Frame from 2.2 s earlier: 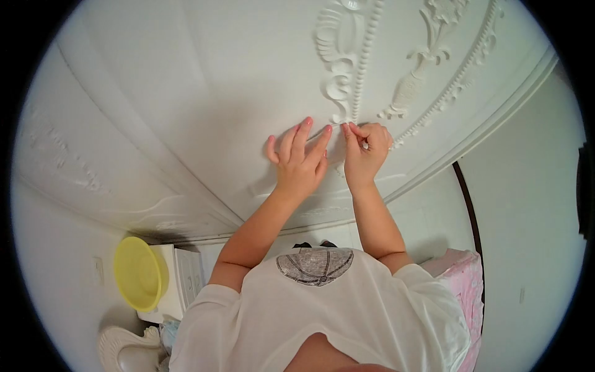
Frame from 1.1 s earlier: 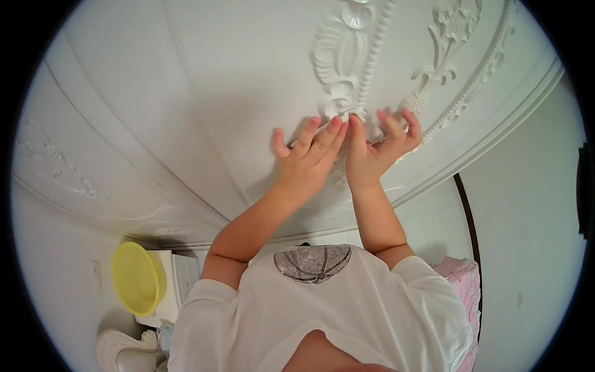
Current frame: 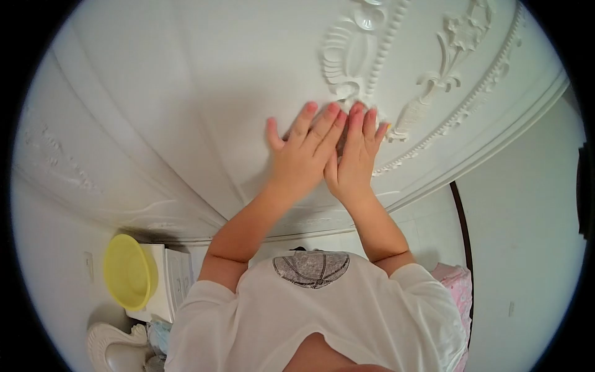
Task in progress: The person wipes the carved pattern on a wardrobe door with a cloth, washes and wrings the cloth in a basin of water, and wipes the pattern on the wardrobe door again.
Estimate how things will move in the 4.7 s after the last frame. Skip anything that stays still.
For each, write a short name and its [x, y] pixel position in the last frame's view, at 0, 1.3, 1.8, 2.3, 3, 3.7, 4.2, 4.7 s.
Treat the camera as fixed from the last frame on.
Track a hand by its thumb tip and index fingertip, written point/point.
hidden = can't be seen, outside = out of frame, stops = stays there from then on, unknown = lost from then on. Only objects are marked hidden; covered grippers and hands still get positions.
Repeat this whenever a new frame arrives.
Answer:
small white cloth: [348, 115] [351, 136] [345, 149] [345, 152] [344, 148] [336, 152] stops
left hand: [329, 143]/[338, 116] [333, 157]/[337, 133] [337, 170]/[339, 150] [338, 171]/[339, 145] [338, 169]/[341, 148] [330, 171]/[329, 150] [333, 179]/[332, 159] [329, 176]/[329, 157]
right hand: [329, 145]/[354, 109] [336, 164]/[348, 134] [336, 175]/[343, 145] [335, 174]/[347, 144] [338, 172]/[347, 145] [333, 175]/[336, 149] [335, 180]/[342, 158] [335, 179]/[340, 156]

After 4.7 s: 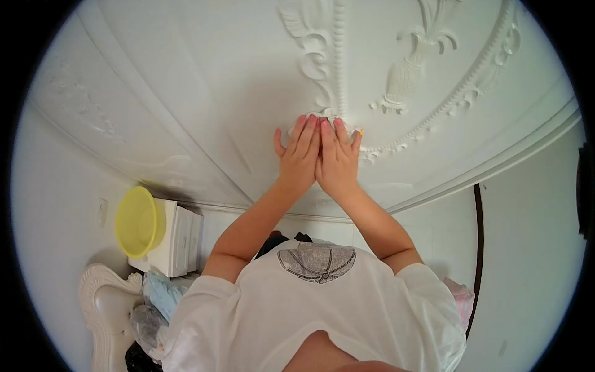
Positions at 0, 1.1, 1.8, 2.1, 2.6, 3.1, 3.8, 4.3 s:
small white cloth: [324, 124] [340, 137] [339, 137] [332, 135] [330, 148] stops
left hand: [317, 146]/[318, 124] [332, 162]/[334, 142] [329, 160]/[333, 138] [321, 159]/[321, 135] [326, 166]/[327, 148] stops
right hand: [321, 148]/[325, 122] [334, 162]/[340, 139] [334, 159]/[338, 136] [323, 157]/[328, 132] [329, 168]/[329, 146] stops

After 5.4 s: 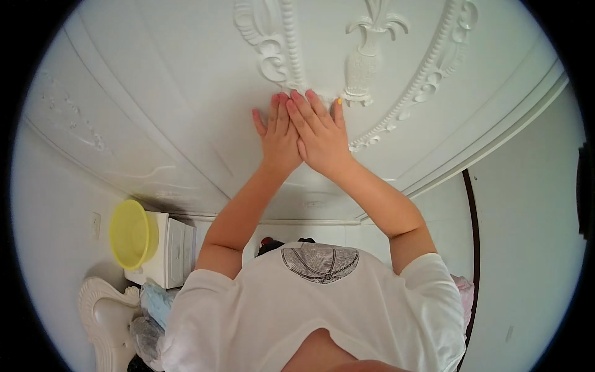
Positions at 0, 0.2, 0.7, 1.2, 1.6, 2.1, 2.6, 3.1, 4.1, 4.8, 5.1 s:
small white cloth: [307, 105] [311, 125] [319, 144] [326, 168] [321, 180] [321, 135] [318, 131] [313, 115] [317, 123] [320, 140] [334, 145]
left hand: [306, 125]/[292, 97] [310, 144]/[303, 121] [318, 170]/[316, 150] [321, 173]/[319, 153] [315, 181]/[312, 170] [318, 135]/[315, 129] [311, 125]/[309, 123] [306, 111]/[310, 107] [307, 122]/[311, 121] [315, 139]/[320, 137] [327, 151]/[332, 147]
right hand: [301, 132]/[289, 101] [309, 147]/[299, 125] [326, 166]/[317, 151] [336, 171]/[335, 155] [320, 181]/[327, 171] [327, 134]/[333, 131] [315, 141]/[320, 131] [317, 125]/[317, 116] [319, 132]/[318, 125] [327, 145]/[326, 140] [339, 154]/[339, 150]

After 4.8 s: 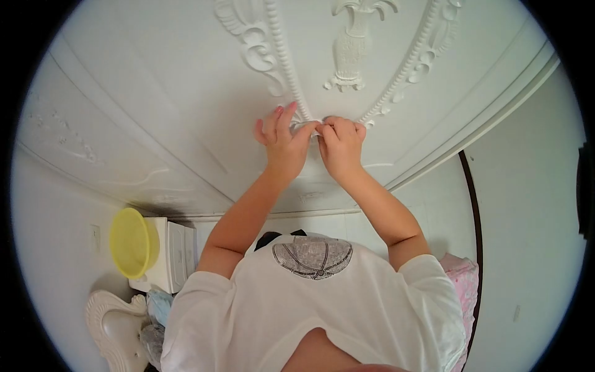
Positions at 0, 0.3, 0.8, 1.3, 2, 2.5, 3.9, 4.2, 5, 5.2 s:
small white cloth: [313, 129] [327, 133] [356, 119] [367, 116] [322, 132] [349, 127] [325, 151] [329, 150] [373, 102] [380, 85]
left hand: [309, 128]/[313, 126] [321, 139]/[326, 136] [349, 123]/[350, 124] [359, 115]/[360, 116] [318, 133]/[319, 132] [342, 130]/[348, 124] [319, 154]/[323, 147] [320, 153]/[323, 147] [361, 101]/[368, 98] [368, 85]/[375, 81]
right hand: [320, 134]/[320, 129] [334, 142]/[333, 138] [361, 127]/[361, 123] [367, 122]/[369, 118] [322, 140]/[324, 136] [352, 132]/[354, 130] [327, 159]/[330, 152] [330, 158]/[334, 152] [375, 106]/[383, 108] [378, 92]/[387, 91]

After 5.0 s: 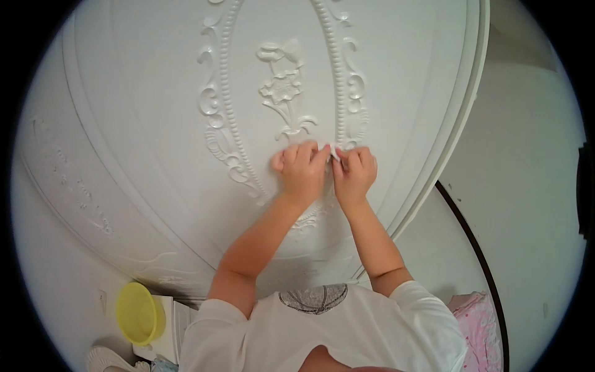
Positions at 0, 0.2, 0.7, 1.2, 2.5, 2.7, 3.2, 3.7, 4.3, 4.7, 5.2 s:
small white cloth: [332, 153] [333, 137] [327, 175] [333, 154] [331, 114] [328, 94] [310, 24] outside outside outside outside
left hand: [322, 154]/[327, 150] [323, 139]/[328, 134] [319, 178]/[322, 174] [324, 157]/[327, 154] [325, 108]/[322, 110] [322, 88]/[320, 91] [299, 20]/[295, 21] outside outside outside outside
right hand: [336, 157]/[341, 155] [334, 144]/[339, 140] [333, 178]/[336, 177] [338, 159]/[339, 154] [336, 116]/[340, 115] [336, 94]/[340, 93] [320, 24]/[324, 24] outside outside outside outside

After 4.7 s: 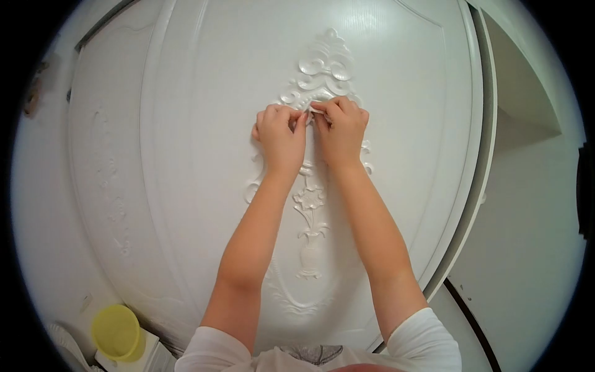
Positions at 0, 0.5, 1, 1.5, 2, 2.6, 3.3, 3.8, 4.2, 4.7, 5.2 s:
small white cloth: [311, 113] [307, 112] [300, 119] [290, 132] [267, 224] [175, 327] [103, 338] [104, 321] [121, 321] [150, 341] [111, 331]
left hand: [304, 116]/[299, 118] [302, 120]/[297, 111] [274, 152]/[252, 124] [266, 156]/[254, 125] [256, 211]/[264, 183] [171, 328]/[170, 324] [95, 335]/[97, 335] [104, 320]/[101, 321] [109, 335]/[109, 337] [113, 346]/[115, 348] [107, 332]/[114, 337]
right hand: [318, 112]/[316, 108] [316, 112]/[315, 108] [314, 113]/[311, 109] [301, 127]/[297, 123] [280, 218]/[273, 214] [180, 326]/[176, 319] [104, 329]/[104, 329] [103, 315]/[105, 317] [122, 321]/[125, 322] [154, 354]/[155, 352] [104, 323]/[105, 324]

